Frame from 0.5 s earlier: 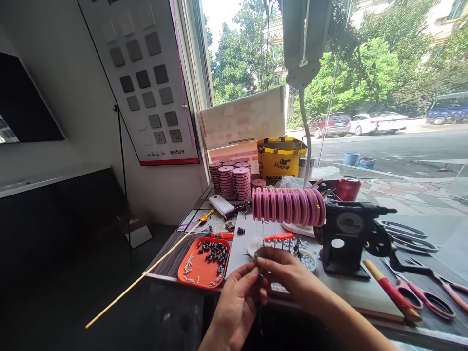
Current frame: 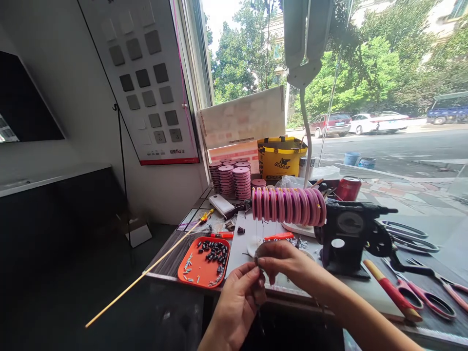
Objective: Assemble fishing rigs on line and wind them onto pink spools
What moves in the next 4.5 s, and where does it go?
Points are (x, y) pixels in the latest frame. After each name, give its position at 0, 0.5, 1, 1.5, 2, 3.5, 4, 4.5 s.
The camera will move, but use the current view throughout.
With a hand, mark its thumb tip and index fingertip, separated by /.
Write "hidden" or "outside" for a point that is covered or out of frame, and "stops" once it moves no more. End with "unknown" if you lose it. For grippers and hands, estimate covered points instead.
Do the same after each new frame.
small grey pad: (258, 258) (256, 260) (261, 261) (266, 263) (268, 270) (271, 269) (273, 266) (274, 257)
fishing rig line with black sinker: (260, 273) (261, 273) (264, 262) (268, 276) (270, 294) outside outside outside
left hand: (258, 270)/(258, 267) (261, 270)/(257, 267) (257, 262)/(252, 256) (266, 272)/(271, 264) (273, 296)/(281, 324) outside unknown
right hand: (257, 261)/(262, 269) (257, 262)/(259, 268) (262, 236)/(259, 227) (268, 261)/(268, 275) (270, 267)/(273, 281) (274, 266)/(278, 278) (275, 262)/(277, 273) (276, 257)/(276, 265)

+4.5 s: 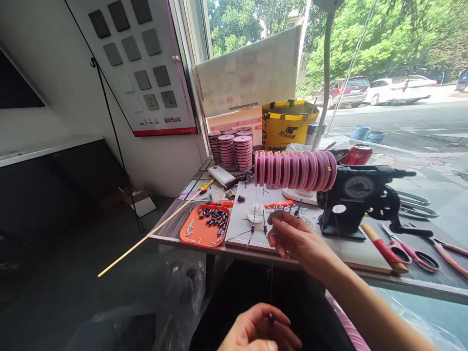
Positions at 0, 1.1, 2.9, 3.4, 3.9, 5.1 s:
fishing rig line with black sinker: (271, 318) (263, 244) (262, 298) (261, 300) (262, 291) (265, 271)
left hand: (281, 349)/(289, 324) (264, 245)/(269, 250) (264, 296)/(265, 318) unknown
right hand: (273, 218)/(272, 226) (262, 227)/(266, 238) (265, 220)/(270, 229) (266, 222)/(270, 229) (265, 222)/(266, 231) (263, 229)/(273, 244)

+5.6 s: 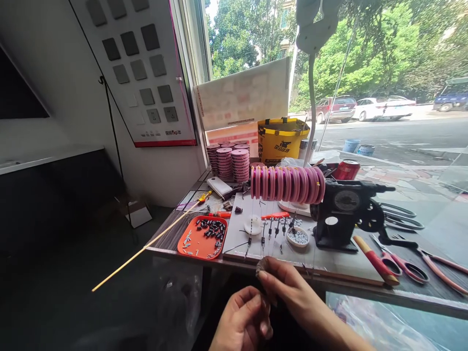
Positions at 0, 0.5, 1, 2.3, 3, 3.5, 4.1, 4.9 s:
small grey pad: (260, 267) (260, 276) hidden (274, 252) (273, 251) (273, 248) stops
fishing rig line with black sinker: (263, 240) (263, 240) (263, 241) (274, 268) (276, 326) (267, 338) (266, 340) (264, 348)
left hand: (263, 296)/(266, 306) (262, 295)/(267, 303) (257, 272)/(251, 258) (270, 263)/(282, 268) (278, 323)/outside (268, 331)/outside (266, 335)/outside outside/(275, 350)
right hand: (257, 272)/(267, 288) (259, 281)/(264, 297) (267, 223)/(265, 213) (276, 253)/(279, 271) (275, 251)/(281, 266) (274, 249)/(277, 259) (273, 249)/(275, 258) (274, 245)/(274, 252)

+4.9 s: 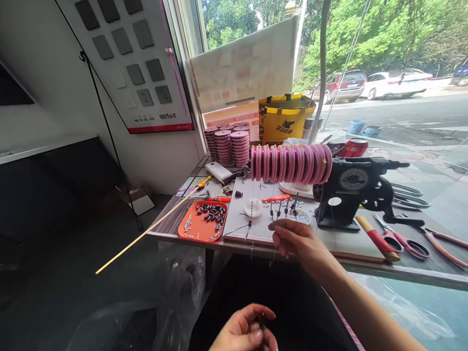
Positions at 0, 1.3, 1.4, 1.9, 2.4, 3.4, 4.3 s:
fishing rig line with black sinker: (262, 321) (268, 243) (271, 245) (270, 283) (260, 313) (256, 313) (255, 308)
left hand: (263, 333)/(272, 320) (273, 238)/(283, 247) (275, 238)/(282, 248) (271, 277)/(270, 294) (261, 298)/(258, 314) (257, 311)/(256, 325) (257, 308)/(258, 325)
right hand: (273, 226)/(273, 232) (270, 231)/(275, 242) (271, 231)/(274, 241) (268, 228)/(272, 242) (265, 225)/(270, 234) (268, 223)/(271, 230) (269, 221)/(273, 228)

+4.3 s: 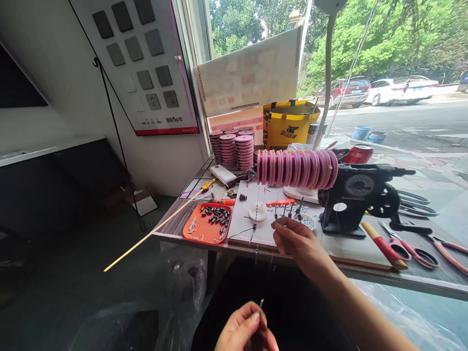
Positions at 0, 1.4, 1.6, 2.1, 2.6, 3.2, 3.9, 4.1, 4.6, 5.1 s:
small grey pad: (276, 223) (277, 223) (277, 223) (277, 223) (276, 222) (274, 238) (277, 242) (270, 261) (267, 286) (274, 266)
fishing rig line with black sinker: (261, 310) (260, 310) (260, 309) (261, 308) (263, 306) (271, 254) (266, 301) (266, 304) (264, 303) (265, 297)
right hand: (275, 224)/(279, 231) (275, 223)/(279, 231) (276, 223)/(280, 231) (276, 222)/(279, 230) (275, 224)/(278, 232) (275, 238)/(277, 250) (274, 243)/(285, 259) (268, 264)/(278, 277) (265, 292)/(267, 305) (268, 282)/(266, 284)

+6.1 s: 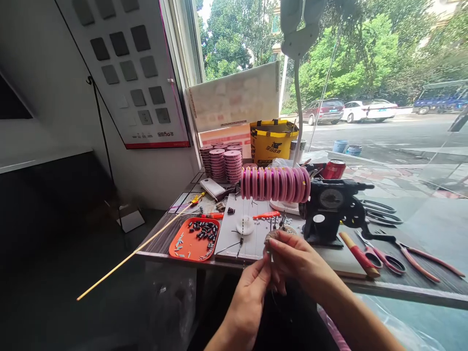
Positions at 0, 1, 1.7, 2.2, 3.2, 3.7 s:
small grey pad: (271, 239) (270, 239) (272, 238) (269, 246) (263, 343) (264, 350)
fishing rig line with black sinker: (271, 257) (265, 327) (264, 339) (262, 336) (266, 338) (268, 338)
left hand: (271, 260)/(281, 276) (263, 321)/(273, 347) outside/(280, 338) outside/(277, 330) outside/(268, 320) outside/(273, 323)
right hand: (267, 241)/(269, 253) (269, 240)/(274, 249) (271, 238)/(274, 246) (269, 248)/(267, 257) outside outside

